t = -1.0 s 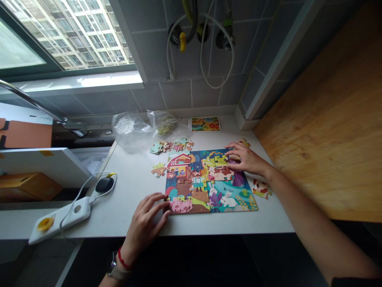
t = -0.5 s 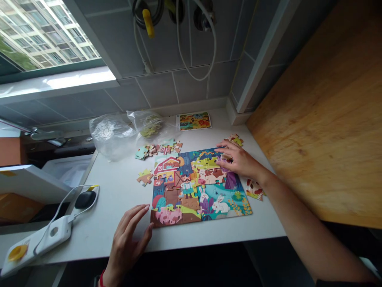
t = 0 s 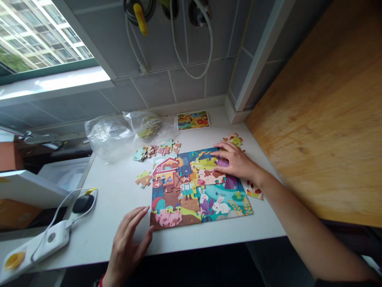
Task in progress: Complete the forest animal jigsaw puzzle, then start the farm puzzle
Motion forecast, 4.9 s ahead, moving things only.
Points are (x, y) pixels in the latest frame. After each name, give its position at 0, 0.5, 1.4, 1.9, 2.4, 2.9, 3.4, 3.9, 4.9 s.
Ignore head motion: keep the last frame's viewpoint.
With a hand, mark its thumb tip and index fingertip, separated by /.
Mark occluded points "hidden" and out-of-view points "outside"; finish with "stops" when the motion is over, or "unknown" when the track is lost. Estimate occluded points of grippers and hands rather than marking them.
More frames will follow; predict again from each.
brown and lime puzzle piece: (143, 179) (143, 179) (143, 179) (143, 179) (143, 179) (143, 179) (143, 179) (143, 179) (177, 159)
left hand: (149, 225)/(149, 209) (151, 225)/(148, 208) (153, 225)/(148, 206) (156, 228)/(152, 209) (157, 225)/(154, 208) (157, 225)/(156, 207) (150, 226)/(148, 208) (140, 186)/(135, 168) (177, 157)/(176, 156)
right hand: (215, 168)/(211, 155) (212, 160)/(211, 150) (242, 198)/(235, 194) (239, 192)/(236, 184) (240, 184)/(240, 182) (241, 182)/(242, 178) (238, 182)/(240, 177) (224, 158)/(221, 156) (197, 168)/(194, 162)

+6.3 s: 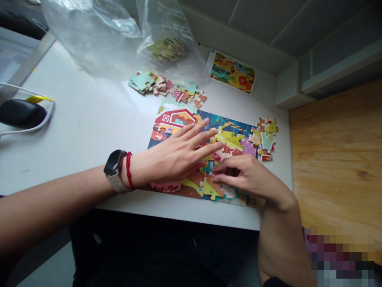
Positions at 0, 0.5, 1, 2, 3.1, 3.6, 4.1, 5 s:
brown and lime puzzle piece: (212, 188) (201, 170) (187, 155) (216, 134) (177, 156) (175, 160) (174, 160) (172, 165)
left hand: (199, 162)/(223, 147) (172, 116)/(191, 119) (181, 145)/(187, 140) (176, 135)/(183, 137) (177, 149)/(186, 141) (169, 166)/(187, 151) (165, 171)/(187, 150) (170, 158)/(178, 151)
right hand: (212, 178)/(213, 178) (207, 159)/(205, 157) (193, 138)/(194, 138) (232, 119)/(231, 120) (197, 145)/(192, 144) (194, 149)/(188, 149) (186, 161)/(184, 154) (187, 161)/(185, 159)

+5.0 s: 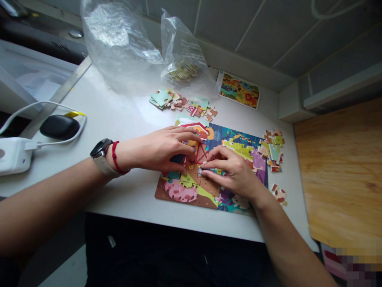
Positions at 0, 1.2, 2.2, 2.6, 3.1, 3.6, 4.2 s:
lime puzzle piece with pale pink patch: hidden hidden hidden hidden hidden (275, 156) (259, 142)
teal puzzle piece: hidden hidden hidden hidden hidden (277, 173) (267, 175)
left hand: (187, 168)/(194, 162) (184, 113)/(178, 128) (183, 133)/(183, 144) (186, 135)/(185, 145) (175, 115)/(185, 138) (158, 86)/(182, 129) (181, 111)/(185, 136)
right hand: (203, 171)/(201, 169) (230, 147)/(229, 150) (243, 141)/(248, 130) (255, 153)/(265, 142) (258, 153)/(262, 150) (262, 157)/(269, 153) (268, 135)/(272, 135)

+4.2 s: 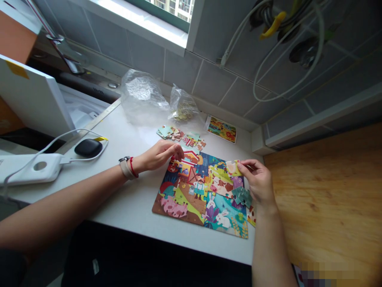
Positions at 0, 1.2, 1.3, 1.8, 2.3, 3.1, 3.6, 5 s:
lime puzzle piece with pale pink patch: (233, 168) (178, 176) (172, 181) (169, 184) stops
left hand: (181, 146)/(181, 161) (182, 168)/(185, 169) (178, 174)/(179, 175) (173, 178)/(176, 178) (175, 177)/(175, 180) (174, 183)/(175, 179) (172, 185)/(172, 179) (177, 177)/(175, 178)
right hand: (238, 163)/(242, 164) (185, 176)/(189, 172) (184, 179)/(185, 181) (178, 187)/(178, 190) (178, 187)/(179, 189) (175, 191)/(174, 186) stops

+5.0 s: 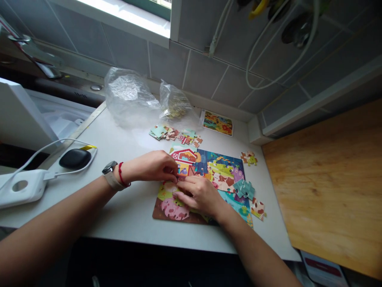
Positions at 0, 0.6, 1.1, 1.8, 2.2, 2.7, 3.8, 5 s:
yellow and pink puzzle piece: (250, 159) (250, 158) (249, 156) (181, 174) (184, 174) (202, 160) (203, 165) hidden
mint green puzzle piece: (158, 132) (158, 132) (158, 132) (158, 132) (158, 132) (158, 132) (154, 132) (189, 178)
left hand: (175, 178)/(173, 179) (177, 153)/(172, 157) (177, 152)/(173, 155) (178, 153)/(176, 156) (182, 164)/(182, 166) (181, 159)/(179, 162) (158, 135)/(162, 131) (184, 172)/(188, 184)
right hand: (174, 193)/(174, 189) (246, 157)/(252, 152) (249, 156)/(255, 153) (185, 171)/(184, 165) (189, 171)/(189, 172) (205, 160)/(209, 165) (201, 164)/(208, 174) (196, 167)/(193, 162)

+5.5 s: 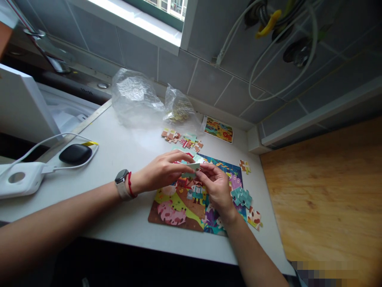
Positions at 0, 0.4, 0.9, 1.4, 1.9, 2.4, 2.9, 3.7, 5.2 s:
mint green puzzle piece: (191, 170) (192, 170) (191, 157) (187, 149) (187, 156) (186, 158) stops
mint puzzle piece with red and white edge: (199, 160) (206, 158) (212, 153) (204, 158) (203, 158) (201, 158) (239, 168) (236, 170) (247, 183)
left hand: (184, 170)/(194, 174) (187, 175)/(196, 170) (185, 164)/(195, 155) (180, 155)/(188, 147) (181, 158)/(189, 152) (183, 161)/(190, 157) (184, 163)/(191, 160) stops
right hand: (197, 172)/(198, 166) (204, 166)/(205, 161) (205, 166)/(205, 159) (208, 166)/(204, 163) (208, 165)/(207, 154) (205, 163)/(200, 154) (244, 174)/(241, 166) (240, 176)/(238, 167) (256, 189)/(249, 187)

